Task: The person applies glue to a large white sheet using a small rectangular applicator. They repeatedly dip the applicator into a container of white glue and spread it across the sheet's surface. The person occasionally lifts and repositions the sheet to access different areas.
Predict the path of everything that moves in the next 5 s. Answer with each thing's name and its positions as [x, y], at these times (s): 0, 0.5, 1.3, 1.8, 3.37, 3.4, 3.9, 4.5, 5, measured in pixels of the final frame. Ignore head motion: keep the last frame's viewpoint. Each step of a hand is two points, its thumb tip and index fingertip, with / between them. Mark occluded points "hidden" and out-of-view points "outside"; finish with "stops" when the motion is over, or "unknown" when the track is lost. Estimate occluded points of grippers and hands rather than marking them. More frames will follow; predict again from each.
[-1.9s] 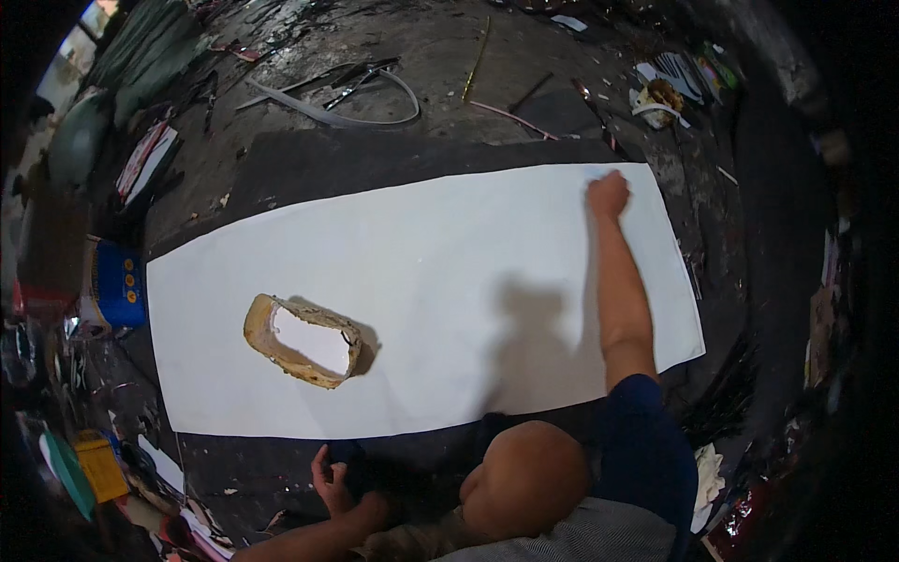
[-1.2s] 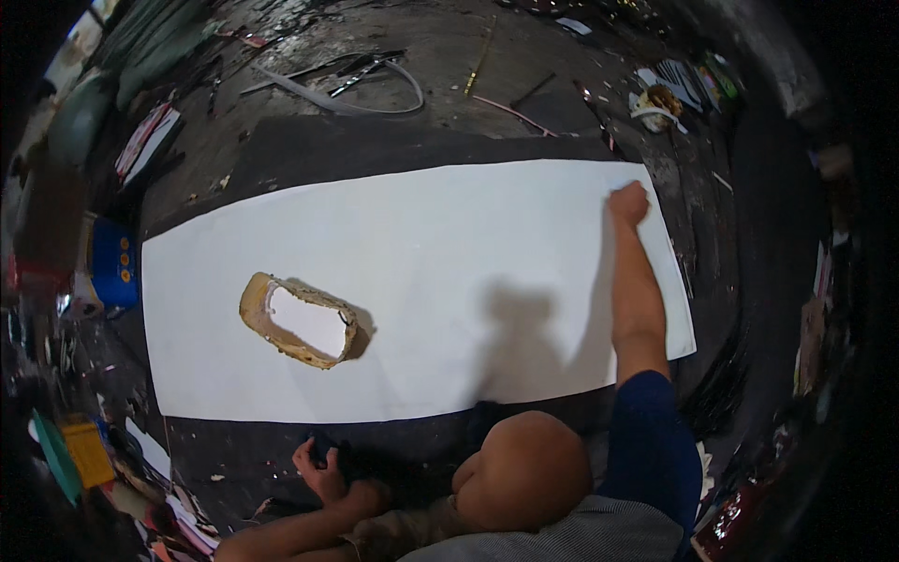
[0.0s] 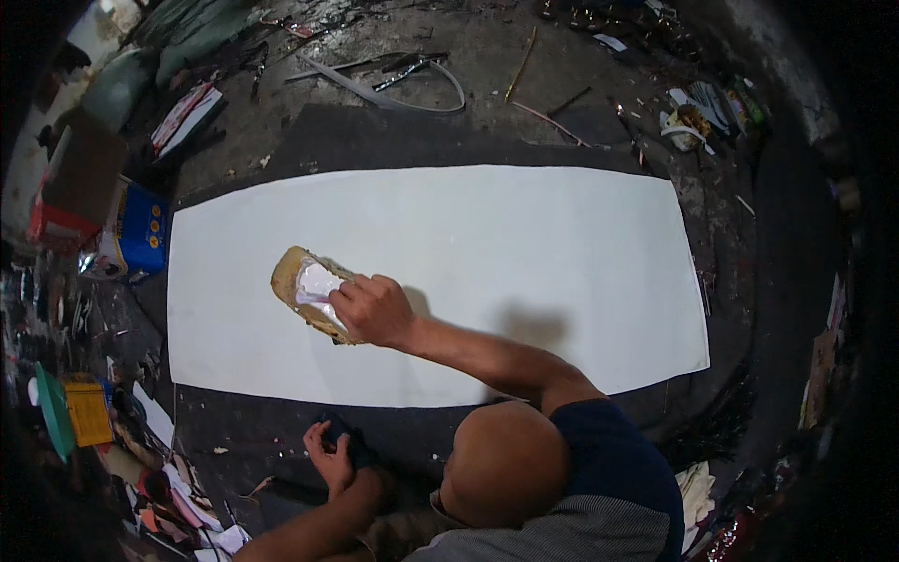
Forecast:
small rectangular glue applicator: [317, 291] [412, 256] [592, 170] [696, 346] [612, 243] [611, 237] [329, 295] [332, 282] [538, 301]
left hand: [346, 442]/[331, 427] [342, 433]/[330, 421] [325, 424]/[311, 419] [328, 417]/[313, 405] [338, 432]/[330, 427] [340, 430]/[332, 426] [339, 427]/[332, 422] [328, 422]/[323, 420] [321, 420]/[315, 418]
right hand: [343, 307]/[348, 304] [423, 259]/[424, 258] [595, 186]/[596, 188] [690, 355]/[691, 361] [583, 253]/[585, 260] [612, 247]/[614, 256] [348, 309]/[348, 306] [345, 294]/[348, 287] [548, 310]/[547, 307]

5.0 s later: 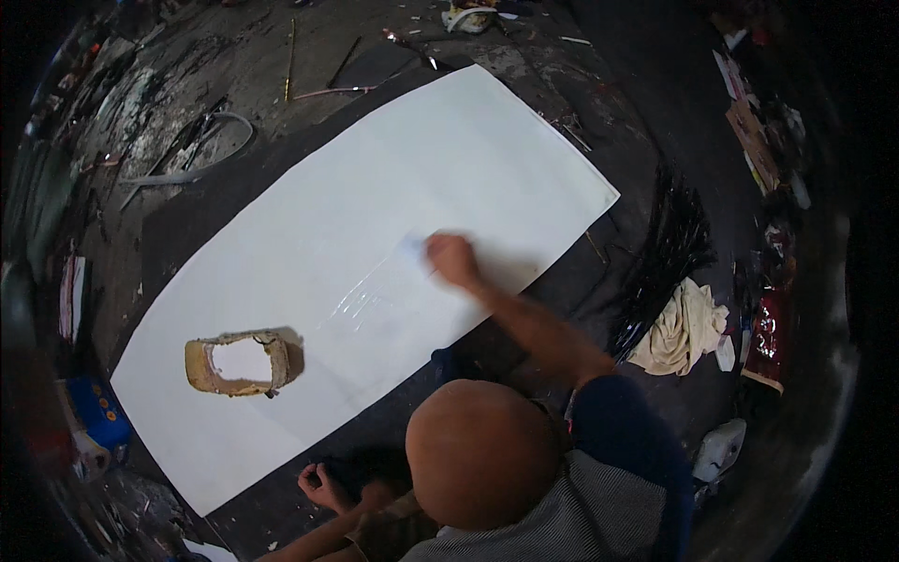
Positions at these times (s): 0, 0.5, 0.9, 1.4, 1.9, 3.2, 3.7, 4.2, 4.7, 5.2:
small rectangular glue applicator: [414, 247] [339, 267] [560, 151] [590, 184] [461, 288] [364, 345] [527, 157] [393, 281] [411, 279] [561, 189]
right hand: [429, 249]/[427, 247] [363, 280]/[357, 276] [564, 163]/[566, 165] [602, 194]/[604, 192] [476, 302]/[478, 297] [380, 360]/[382, 359] [529, 168]/[530, 171] [413, 286]/[412, 287] [435, 287]/[435, 287] [554, 202]/[554, 203]

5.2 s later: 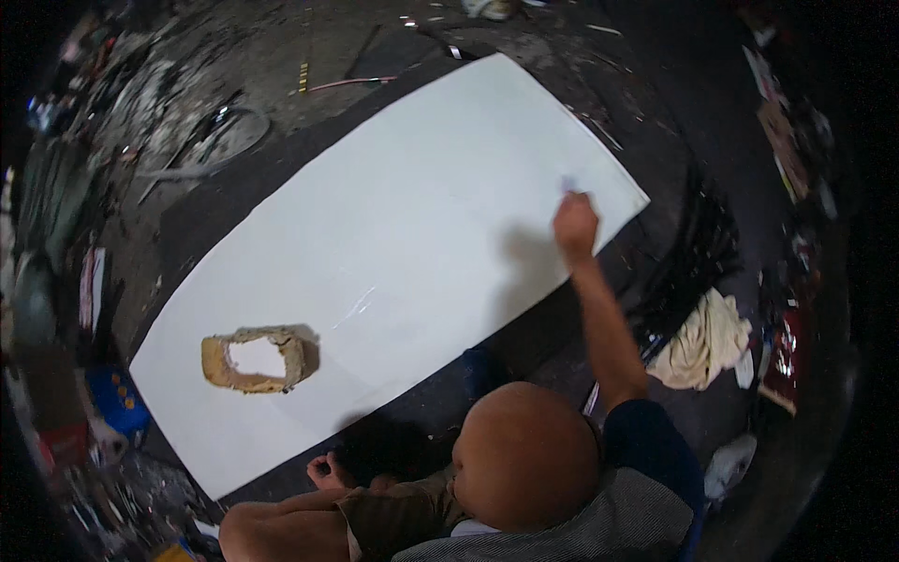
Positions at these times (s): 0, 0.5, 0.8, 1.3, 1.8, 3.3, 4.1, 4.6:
small rectangular glue applicator: [570, 185] [405, 147] [307, 219] [337, 124] [476, 97] [552, 137] [484, 75] [234, 368]
crusty yellow glue container: [254, 360] [254, 360] [254, 360] [254, 360] [254, 360] [254, 360] [254, 360] [239, 377]
left hand: [329, 455]/[326, 461] [330, 463]/[325, 468] [333, 465]/[327, 469] [332, 461]/[326, 466] [332, 472]/[324, 472] [321, 472]/[321, 475] [279, 510]/[280, 511] [255, 386]/[241, 385]
right hand: [563, 200]/[564, 201] [419, 155]/[418, 152] [318, 235]/[314, 231] [338, 138]/[338, 141] [487, 104]/[490, 103] [562, 145]/[566, 142] [485, 80]/[491, 78] [248, 361]/[250, 354]

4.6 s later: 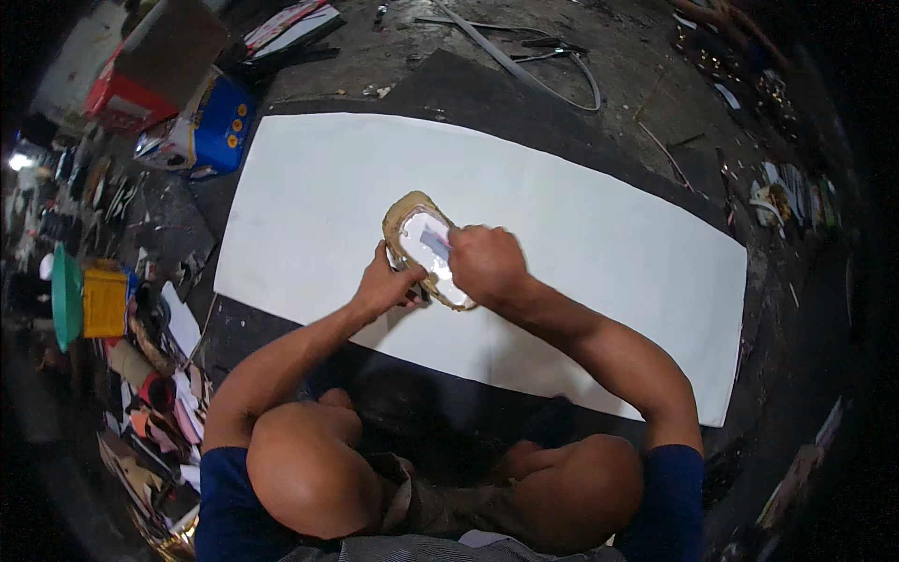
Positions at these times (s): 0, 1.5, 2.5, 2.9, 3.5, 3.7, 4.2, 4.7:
small rectangular glue applicator: [435, 243] [673, 266] [281, 133] [356, 126] [341, 141] [534, 153] [394, 122] [290, 122]
crusty yellow glue container: [426, 251] [610, 272] stops
left hand: [425, 271]/[393, 247] [537, 287]/[534, 235] [256, 239]/[248, 213] [254, 238]/[244, 212] [243, 233]/[236, 212] [252, 229]/[245, 208] stops
right hand: [459, 255]/[463, 251] [667, 286]/[674, 280] [283, 134]/[289, 137] [363, 132]/[372, 134] [353, 155]/[357, 156] [529, 164]/[529, 169] [386, 134]/[396, 135] [294, 131]/[301, 131]

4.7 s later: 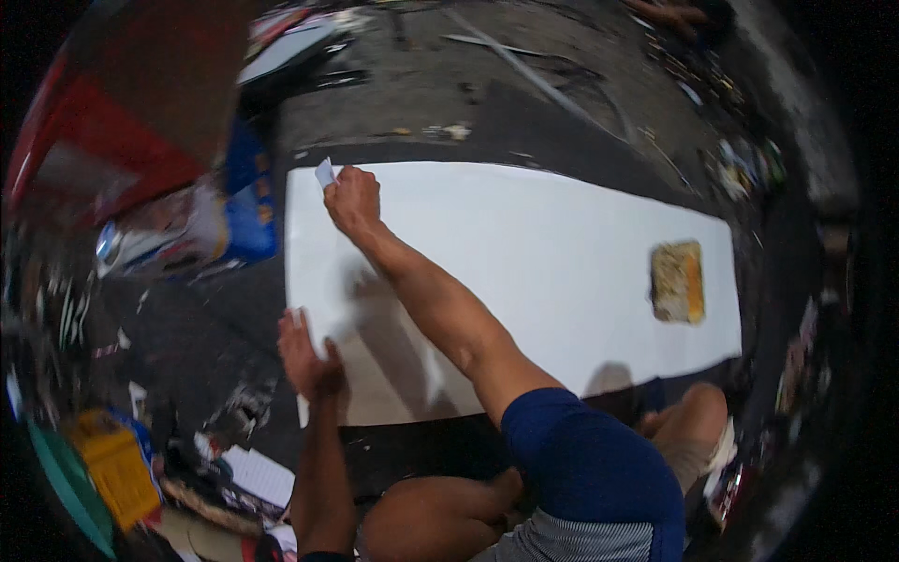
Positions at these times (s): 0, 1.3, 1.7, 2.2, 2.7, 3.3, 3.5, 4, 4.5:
small rectangular glue applicator: [326, 174] [678, 266] [691, 266] [672, 258] [331, 377] [315, 150] [301, 298] [307, 373] [592, 273]
left hand: [327, 340]/[300, 310] [348, 407]/[323, 389] [327, 428]/[296, 418] [288, 441]/[262, 449] [310, 420]/[270, 441] [310, 430]/[273, 445] [301, 440]/[275, 443] [302, 428]/[275, 440] [306, 421]/[268, 446]
right hand: [338, 187]/[342, 186] [685, 282]/[685, 280] [694, 280]/[692, 278] [677, 267]/[673, 262] [342, 372]/[343, 370] [329, 157]/[332, 146] [326, 307]/[323, 299] [330, 369]/[331, 366] [572, 285]/[574, 285]

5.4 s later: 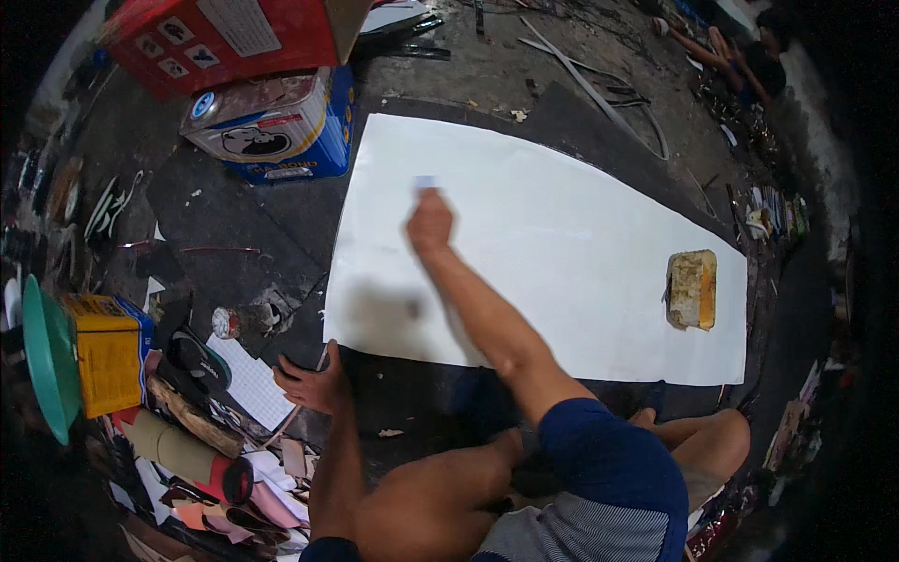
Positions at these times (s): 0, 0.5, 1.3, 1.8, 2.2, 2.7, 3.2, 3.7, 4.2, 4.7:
small rectangular glue applicator: [426, 184] [586, 190] [442, 122] [593, 221] [445, 144] [614, 209] [690, 268] [690, 264] [692, 280] [514, 315]
left hand: [327, 338]/[277, 355] [313, 348]/[266, 369] [319, 349]/[270, 364] [310, 348]/[265, 367] [316, 347]/[269, 363] [309, 345]/[265, 361] [299, 337]/[261, 354] [290, 340]/[253, 355] [298, 336]/[260, 354] [306, 331]/[265, 342]
right hand: [449, 198]/[450, 195] [588, 199]/[591, 199] [440, 141]/[439, 133] [587, 233]/[590, 232] [436, 164]/[434, 157] [614, 221]/[620, 219] [699, 282]/[697, 281] [695, 279]/[695, 277] [698, 291]/[699, 286] [519, 319]/[516, 322]

